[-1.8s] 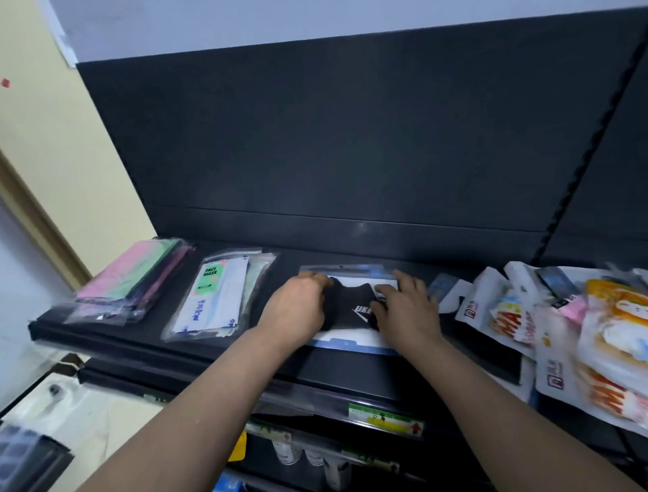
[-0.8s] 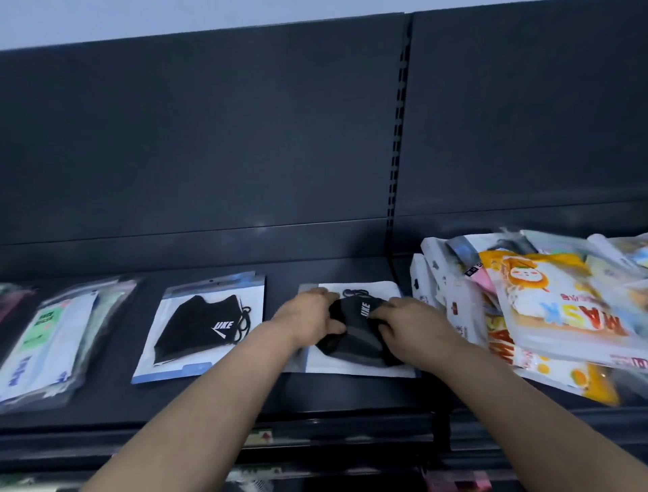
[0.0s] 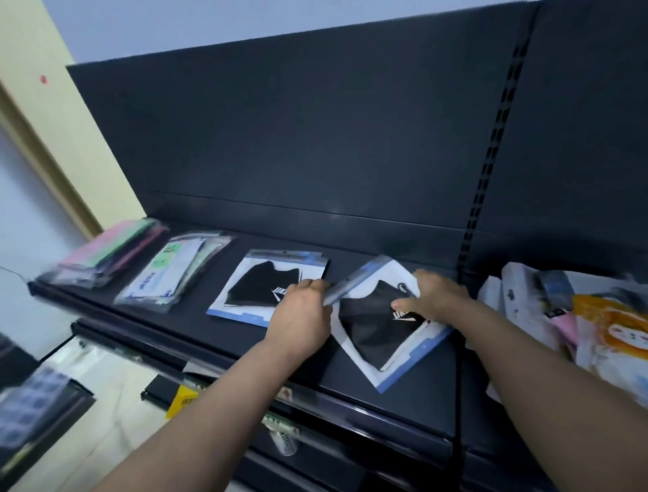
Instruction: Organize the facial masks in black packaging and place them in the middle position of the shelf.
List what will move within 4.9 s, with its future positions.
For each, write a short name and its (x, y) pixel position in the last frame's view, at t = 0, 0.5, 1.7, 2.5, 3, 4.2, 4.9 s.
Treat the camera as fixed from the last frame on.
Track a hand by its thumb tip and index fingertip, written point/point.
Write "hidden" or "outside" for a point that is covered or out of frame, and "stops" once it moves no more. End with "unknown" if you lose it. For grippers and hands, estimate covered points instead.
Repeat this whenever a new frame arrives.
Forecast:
black mask in blue-white pack: (383, 323) (324, 279) (262, 288) stops
pink-blue gradient mask pack: (565, 327) (565, 327) (565, 327) (628, 392) (564, 377) (506, 325) (327, 335)
pale yellow mask pack with green label: hidden hidden hidden hidden hidden outside (440, 330)
yellow cartoon mask pouch: (618, 340) (618, 340) outside outside outside outside outside
left hand: (327, 301)/(329, 280) (292, 272)/(276, 243) (506, 317)/(521, 306) outside/(610, 339) (616, 345)/(590, 332) (482, 282)/(485, 282) (274, 318)/(284, 294)
right hand: (392, 302)/(416, 290) (366, 277)/(391, 260) (605, 381)/(625, 345) outside outside outside (458, 313)/(449, 262)

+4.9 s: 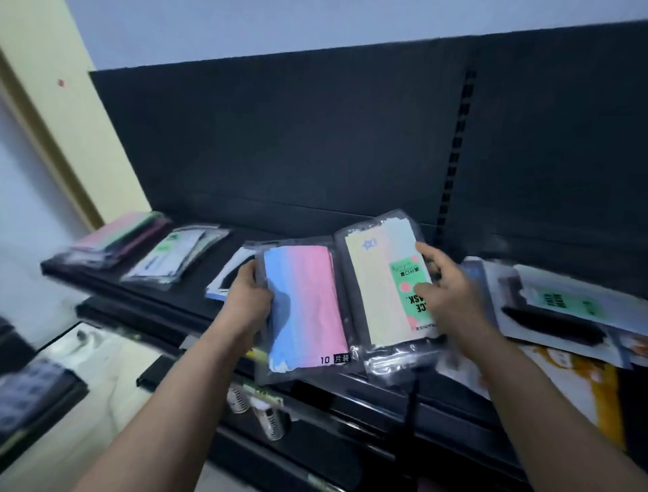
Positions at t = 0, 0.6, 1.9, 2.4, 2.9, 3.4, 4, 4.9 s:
pink-blue gradient mask pack: (306, 307) (94, 301) (117, 234) (113, 229) stops
pale yellow mask pack with green label: (390, 289) (212, 268) (175, 236) (179, 250) (176, 239) stops
green-lilac mask pack with green label: (577, 300) (577, 300) (577, 300) (577, 300) (577, 300) (577, 300) (565, 348) (492, 275)
left hand: (261, 289)/(270, 271) (45, 277)/(47, 251) (96, 221)/(106, 208) (166, 226)/(184, 224) (332, 309)/(350, 307) (488, 308)/(501, 305) (569, 305)/(535, 303) (501, 250)/(491, 246)
right hand: (415, 288)/(409, 244) (218, 266)/(218, 240) (153, 241)/(151, 230) (186, 261)/(193, 247) (369, 398)/(384, 360) (552, 412)/(560, 379) (620, 365)/(608, 336) (588, 341)/(574, 310)

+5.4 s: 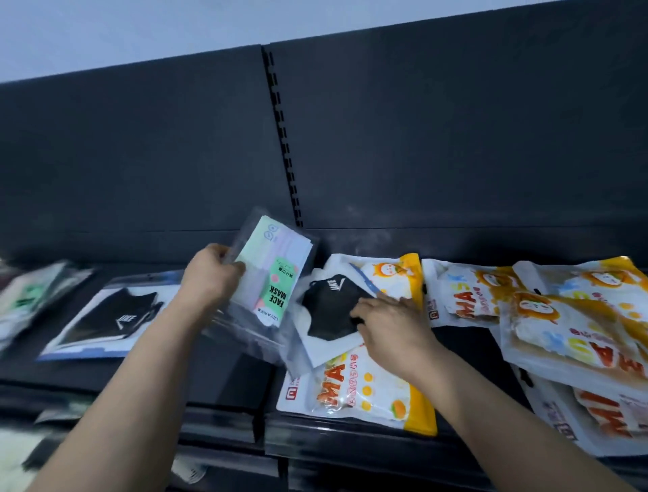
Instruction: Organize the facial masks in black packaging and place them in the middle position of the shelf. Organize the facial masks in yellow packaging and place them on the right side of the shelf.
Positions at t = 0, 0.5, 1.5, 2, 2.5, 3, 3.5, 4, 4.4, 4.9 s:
black mask in blue-white pack: (332, 309) (278, 327) (84, 318) (94, 324) (94, 324) (94, 324) (94, 324) (94, 324) hidden hidden
black mask in blue-white pack: hidden (358, 307) (358, 307) (358, 307) (337, 312) (257, 300) (152, 308) (139, 307) stops
green-lilac mask pack with green label: (268, 279) (217, 310) (49, 293) (43, 286) stops
yellow cartoon mask pouch: (359, 391) (359, 391) (359, 391) (359, 391) (359, 391) (359, 391) (359, 391) (359, 391) (347, 368) (369, 310)
left hand: (237, 264)/(239, 256) (170, 299)/(172, 277) outside (131, 269)/(145, 260) (292, 283)/(291, 274) (211, 277)/(205, 280) (92, 305)/(85, 293) (264, 304)/(275, 294) (329, 314)/(331, 290) (329, 296)/(304, 262)
right hand: (361, 320)/(349, 309) (270, 317)/(260, 307) (119, 309)/(118, 302) (188, 293)/(185, 286) (342, 314)/(339, 299) (304, 307)/(294, 298) (232, 321)/(229, 309) (314, 346)/(310, 325) (387, 371)/(392, 343) (405, 317)/(434, 288)

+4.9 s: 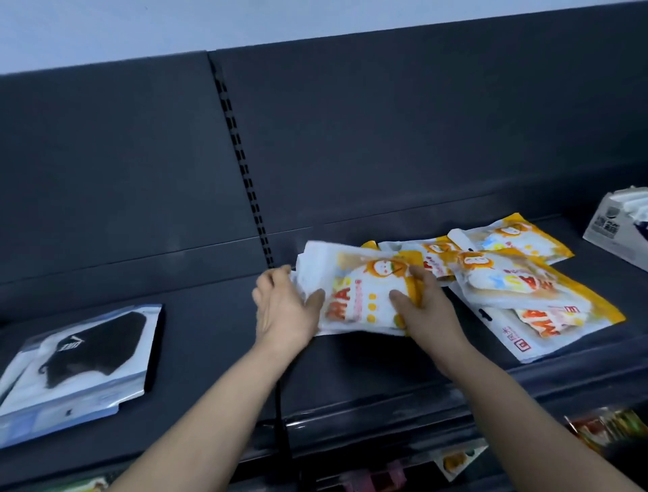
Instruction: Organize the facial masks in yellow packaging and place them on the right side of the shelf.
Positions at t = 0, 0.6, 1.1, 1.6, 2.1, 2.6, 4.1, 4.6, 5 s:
yellow cartoon mask pouch: (359, 291) (254, 274) (223, 291) (241, 311) (276, 270) (287, 300) (324, 317) stops
yellow cartoon mask pouch: (346, 270) (347, 273) (336, 301) (349, 315) (381, 281) (347, 290) (366, 283) stops
yellow cartoon mask pouch: (273, 297) (273, 297) (301, 342) (365, 265) stops
yellow cartoon mask pouch: (511, 281) (511, 281) (511, 281) (511, 281) (511, 281) (511, 281) (491, 279) (500, 286) (493, 228)
left hand: (319, 287)/(285, 262) (237, 273)/(227, 274) (202, 284)/(199, 287) (209, 300)/(208, 307) (256, 268)/(251, 271) (252, 279)/(242, 281) (489, 256)/(446, 262) (492, 270)/(497, 255) (481, 209)/(484, 223)
right hand: (392, 288)/(408, 259) (376, 279)/(360, 266) (344, 307)/(325, 293) (344, 317)/(369, 271) (386, 282)/(416, 235) (338, 291)/(354, 277) (544, 273)/(527, 257) (539, 254)/(534, 218) (542, 218)/(535, 225)

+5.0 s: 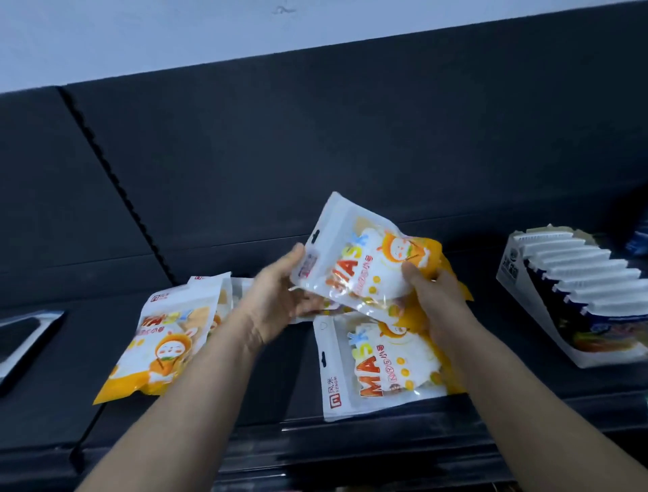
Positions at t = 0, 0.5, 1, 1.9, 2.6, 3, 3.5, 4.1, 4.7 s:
yellow cartoon mask pouch: (364, 264) (266, 252) (255, 264) (275, 298) (276, 306) (265, 351) (302, 348) (303, 289) (306, 295)
yellow cartoon mask pouch: (385, 365) (387, 361) (358, 366) (389, 290) (334, 306) (331, 316) (369, 330) (366, 292) (369, 289)
yellow cartoon mask pouch: (456, 282) (456, 282) (456, 282) (456, 282) (456, 282) (456, 282) (441, 276) (441, 298) (448, 317)
left hand: (308, 249)/(320, 263) (265, 258)/(259, 257) (251, 267)/(244, 267) (264, 290)/(263, 287) (275, 290)/(249, 268) (319, 361)/(306, 309) (339, 394)/(349, 326) (314, 328)/(340, 287) (340, 334)/(365, 291)
right hand: (401, 259)/(411, 265) (390, 330)/(364, 315) (361, 374)/(368, 300) (413, 274)/(417, 264) (348, 283)/(354, 266) (327, 303)/(342, 285) (379, 292)/(370, 266) (416, 309)/(420, 291) (441, 308)/(474, 293)

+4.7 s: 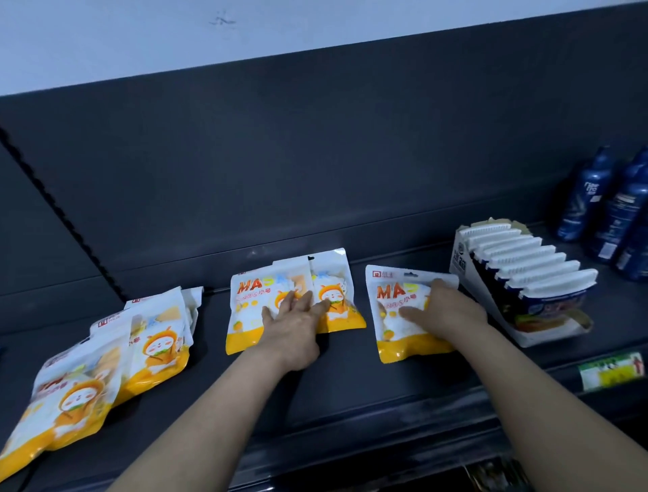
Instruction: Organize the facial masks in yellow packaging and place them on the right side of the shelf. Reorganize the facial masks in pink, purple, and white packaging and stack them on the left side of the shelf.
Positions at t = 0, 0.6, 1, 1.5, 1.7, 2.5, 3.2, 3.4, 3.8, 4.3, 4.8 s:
black mask in blue-white pack: outside outside outside outside outside outside outside outside (44, 371) (133, 354) (133, 354)
yellow cartoon mask pouch: (69, 398) (69, 398) (69, 398) outside (14, 405) (51, 397) outside outside outside outside hidden
yellow cartoon mask pouch: (157, 340) (157, 340) (157, 340) (131, 346) (109, 347) (69, 329) outside outside outside outside hidden
yellow cartoon mask pouch: (268, 304) (255, 300) (284, 293) (278, 296) (278, 296) (278, 296) hidden hidden hidden hidden hidden
yellow cartoon mask pouch: (332, 292) (331, 257) (331, 257) (331, 257) (331, 257) (331, 257) hidden hidden hidden hidden hidden
yellow cartoon mask pouch: (410, 312) (313, 322) (335, 314) (350, 317) (350, 317) (350, 317) hidden hidden hidden hidden hidden
left hand: (304, 341)/(327, 295) (275, 329)/(248, 295) (288, 330)/(268, 298) (116, 350)/(107, 325) (77, 387)/(53, 384) (110, 351)/(112, 329) outside outside outside outside outside
right hand: (400, 305)/(430, 288) (309, 315)/(342, 285) (314, 327)/(328, 291) (189, 353)/(182, 329) (124, 373)/(143, 350) (137, 351)/(140, 326) outside outside outside/(14, 364) outside outside

